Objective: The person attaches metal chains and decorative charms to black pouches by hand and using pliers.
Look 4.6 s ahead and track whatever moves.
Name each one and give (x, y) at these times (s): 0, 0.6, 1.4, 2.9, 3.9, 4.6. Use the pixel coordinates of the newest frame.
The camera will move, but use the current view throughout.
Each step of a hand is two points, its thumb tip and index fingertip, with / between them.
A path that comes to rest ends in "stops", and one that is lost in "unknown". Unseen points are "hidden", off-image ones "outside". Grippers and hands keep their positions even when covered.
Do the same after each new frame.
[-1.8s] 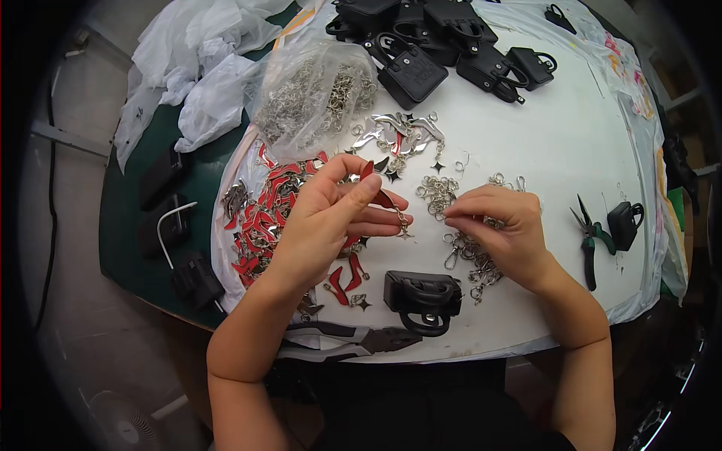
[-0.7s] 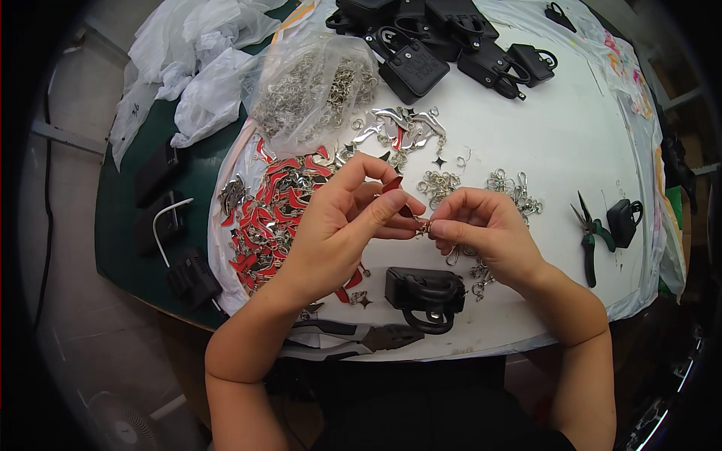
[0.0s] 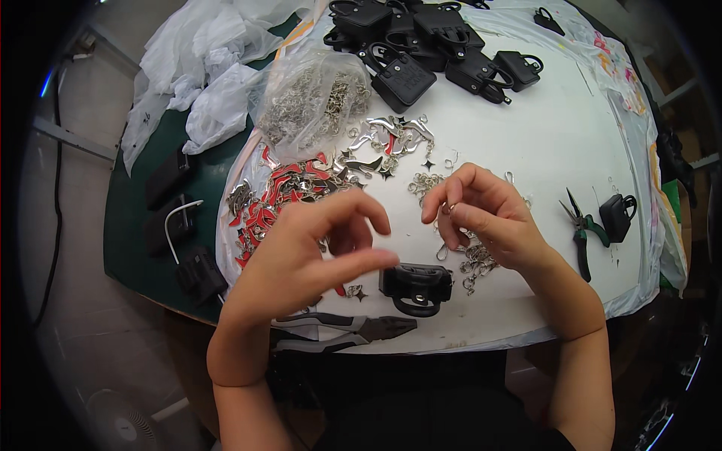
small black handbag pouch: (417, 285) (433, 287) (429, 276) (435, 308) (407, 276) (413, 278)
high-heel charm with chain: (458, 229) (451, 279) (466, 260) hidden hidden hidden
small silver jump ring: (449, 207) (441, 266) (458, 240) (438, 285) (434, 291) (448, 299)
left hand: (386, 266)/(379, 237) (431, 316)/(429, 289) (418, 267)/(415, 237) (423, 293)/(427, 271) (415, 292)/(426, 282) (425, 299)/(441, 293)
right hand: (457, 208)/(452, 203) (448, 264)/(445, 252) (469, 241)/(467, 234) (440, 293)/(438, 278) (438, 297)/(449, 289) (458, 304)/(464, 297)

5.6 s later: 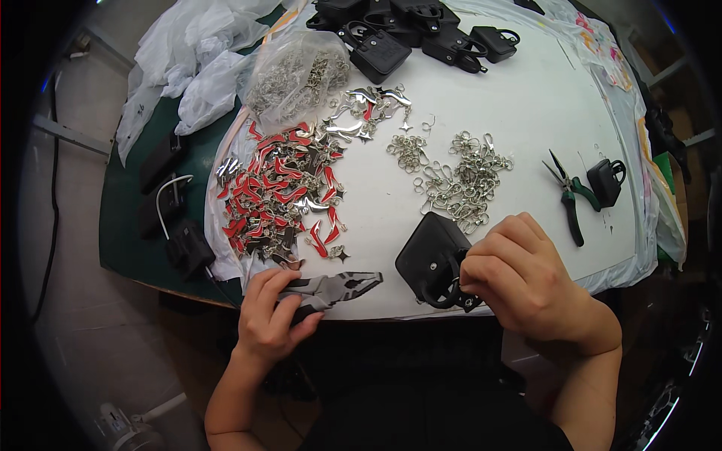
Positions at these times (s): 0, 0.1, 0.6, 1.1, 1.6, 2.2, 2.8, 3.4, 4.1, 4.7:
small black handbag pouch: (434, 259) (434, 263) (432, 258) (440, 258) (403, 262) (390, 263) (381, 250) (434, 245) (410, 259) (386, 265)
gray-handled combination pliers: (322, 292) (303, 286) (357, 293) (370, 289) (323, 284) (312, 293) (314, 288) (345, 308) (347, 300) (347, 300)
green-handled needle-nose pliers: (569, 186) (569, 186) (569, 186) (569, 186) (572, 191) (487, 288) (487, 286) (526, 268) (541, 232) (569, 183)
high-heel charm with chain: (469, 301) (467, 303) (463, 305) (459, 307) (426, 274) (422, 277) (420, 259) (471, 249) (430, 234) (406, 228)
small silver jump ring: hidden hidden (442, 294) (452, 295) (407, 289) (400, 296) (404, 282) (449, 263) hidden hidden
left hand: (317, 310)/(296, 301) (306, 312)/(280, 302) (324, 316)/(305, 297) (321, 310)/(314, 290) (293, 302)/(287, 258) (285, 305)/(280, 264) (279, 300)/(271, 246) (345, 327)/(322, 293) (412, 252)/(416, 228) (399, 271)/(398, 242)
right hand: (466, 283)/(470, 270) (462, 287)/(466, 276) (450, 295)/(454, 280) (457, 300)/(465, 283) (572, 212)/(585, 179) (498, 327)/(505, 248) (491, 332)/(496, 257) (523, 314)/(539, 235) (540, 260)/(549, 211) (572, 194)/(580, 175)

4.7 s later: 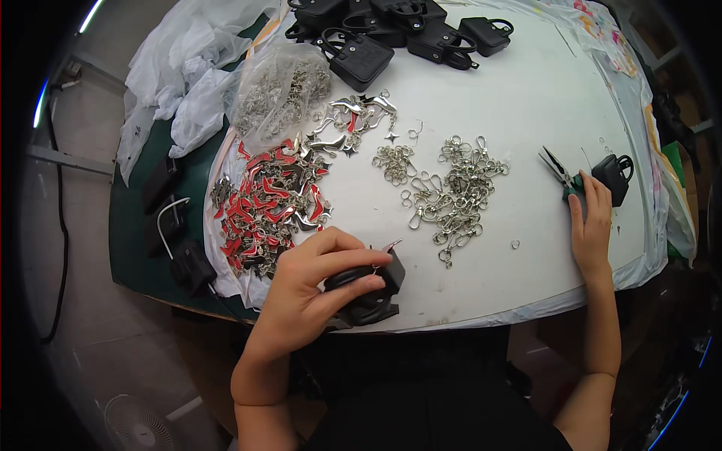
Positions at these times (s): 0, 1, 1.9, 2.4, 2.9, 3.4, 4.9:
small black handbag pouch: (361, 61) (361, 61) (361, 61) (361, 61) (366, 56) (399, 255) (394, 284)
silver swivel clasp: hidden (414, 217) (412, 212) (412, 211) (470, 201) (462, 253) (435, 267)
small silver jump ring: hidden hidden (429, 224) (433, 215) (464, 199) (459, 247) (433, 262)
left hand: (383, 290)/(382, 261) (401, 234)/(392, 215) (408, 211)/(411, 202) (403, 226)/(410, 212) (370, 65)/(339, 43) (372, 265)/(381, 227) (370, 285)/(379, 254)
right hand: (573, 194)/(583, 174) (455, 178)/(452, 177) (437, 228)/(434, 219) (440, 220)/(438, 212) (464, 209)/(473, 201) (471, 249)/(473, 235) (431, 272)/(425, 250)

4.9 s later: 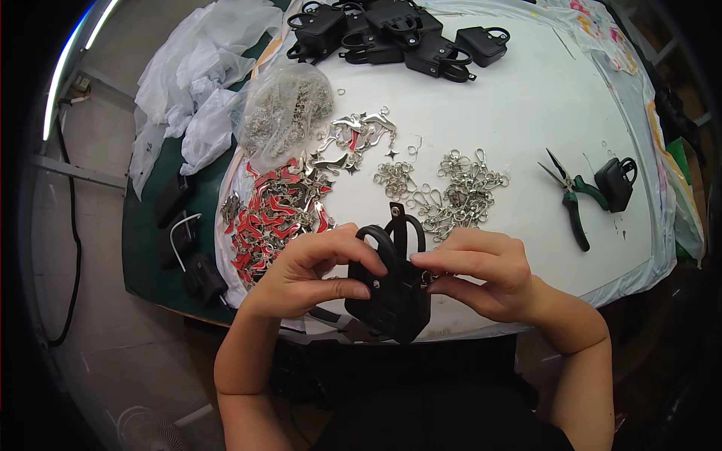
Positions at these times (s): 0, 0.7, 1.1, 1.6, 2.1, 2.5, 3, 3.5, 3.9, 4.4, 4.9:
small black handbag pouch: (390, 298) (377, 316) (379, 283) (379, 257) (371, 266) (379, 267) (371, 267) (376, 274) (388, 247) (402, 251) (401, 281)
silver swivel clasp: (429, 282) (440, 275) (446, 271) (438, 250) (414, 258) (415, 257) (416, 255) (410, 265) hidden hidden hidden
small silver jump ring: (428, 276) (416, 308) (431, 261) (441, 242) (415, 258) (421, 260) (415, 257) (412, 266) (417, 249) (427, 256) (420, 284)
left hand: (367, 299)/(375, 269) (364, 319)/(386, 295) (352, 287)/(359, 252) (358, 257)/(368, 226) (357, 268)/(364, 238) (363, 280)/(375, 260) (360, 269)/(370, 239) (362, 276)/(380, 250) (368, 268)/(372, 246) (338, 343)/(339, 307) (325, 343)/(302, 333)
right hand: (427, 286)/(418, 265) (417, 319)/(418, 302) (436, 261)/(432, 249) (447, 250)/(448, 241) (422, 266)/(418, 254) (421, 267)/(416, 253) (417, 268)/(405, 240) (410, 278)/(411, 254) (419, 251)/(424, 238) (428, 253)/(432, 247) (423, 285)/(427, 280)

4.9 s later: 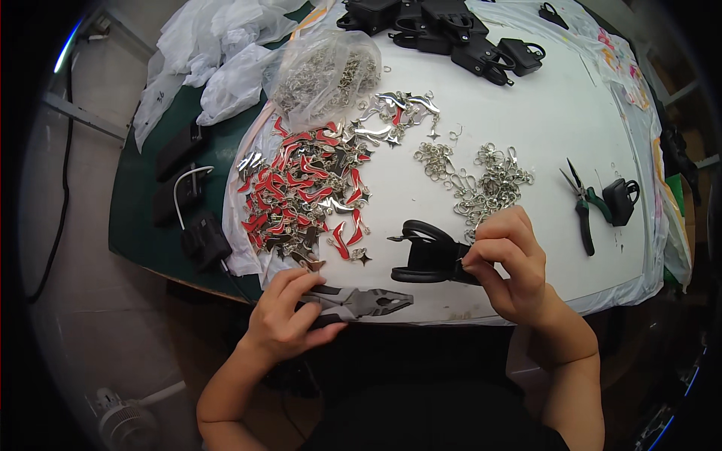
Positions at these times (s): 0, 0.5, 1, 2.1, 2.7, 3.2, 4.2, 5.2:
small black handbag pouch: (438, 257) (428, 280) (428, 280) (416, 278) (413, 279) (449, 280) (419, 264) (419, 259)
gray-handled combination pliers: (350, 303) (363, 289) (361, 287) (343, 286) (342, 287) (317, 289) (382, 295) (382, 295)
green-handled needle-nose pliers: (583, 195) (583, 195) (583, 195) (504, 295) (505, 294) (539, 291) (583, 206) (583, 206)
silver swivel clasp: hidden (459, 265) (460, 260) (439, 266) (440, 265) (479, 262) hidden (452, 274)
small silver jump ring: (460, 260) (444, 292) (449, 293) (424, 288) (428, 283) (472, 290) hidden hidden
left hand: (336, 322)/(315, 309) (309, 312)/(308, 284) (313, 305)/(308, 281) (283, 302)/(306, 244) (277, 302)/(297, 241) (314, 317)/(285, 271) (396, 278)/(418, 233) (425, 138)/(418, 122)
right hand: (461, 263)/(470, 256) (441, 294)/(455, 285) (449, 300)/(465, 281) (509, 320)/(530, 256) (508, 327)/(519, 265) (535, 323)/(557, 260) (561, 215)/(582, 174) (491, 189)/(490, 179)

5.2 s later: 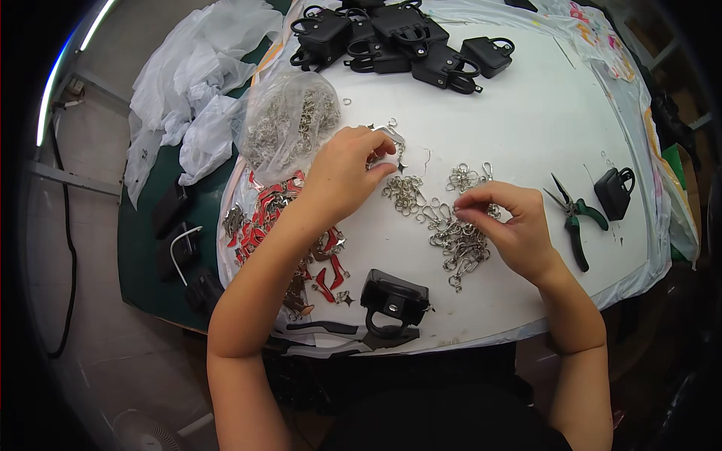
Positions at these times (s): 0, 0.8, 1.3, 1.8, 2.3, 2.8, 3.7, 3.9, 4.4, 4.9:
small black handbag pouch: (395, 299) (395, 299) (395, 299) (395, 299) (396, 299) (398, 288) (413, 309) (412, 311) (417, 315) (410, 322)
high-heel charm with chain: hidden (366, 156) (375, 176) (367, 179) (425, 217) (512, 258) hidden hidden (400, 270) (403, 286)
small silver jump ring: hidden (450, 219) (417, 234) (403, 216) (461, 222) (554, 225) (412, 277) (406, 277) (411, 282) (416, 299)
left hand: (392, 167)/(383, 152) (360, 177)/(357, 173) (373, 195)/(382, 188) (380, 200)/(386, 189) (414, 359)/(399, 333) (395, 313)/(366, 285) (408, 295)/(405, 269) (403, 292)/(397, 269) (403, 294)/(400, 269) (409, 308)/(401, 287)
right hand: (463, 214)/(461, 204) (459, 222)/(456, 213) (422, 237)/(420, 229) (409, 221)/(410, 214) (459, 237)/(464, 224) (569, 231)/(553, 237) (416, 289)/(414, 275) (413, 290)/(407, 273) (412, 298)/(410, 280) (426, 311)/(419, 297)

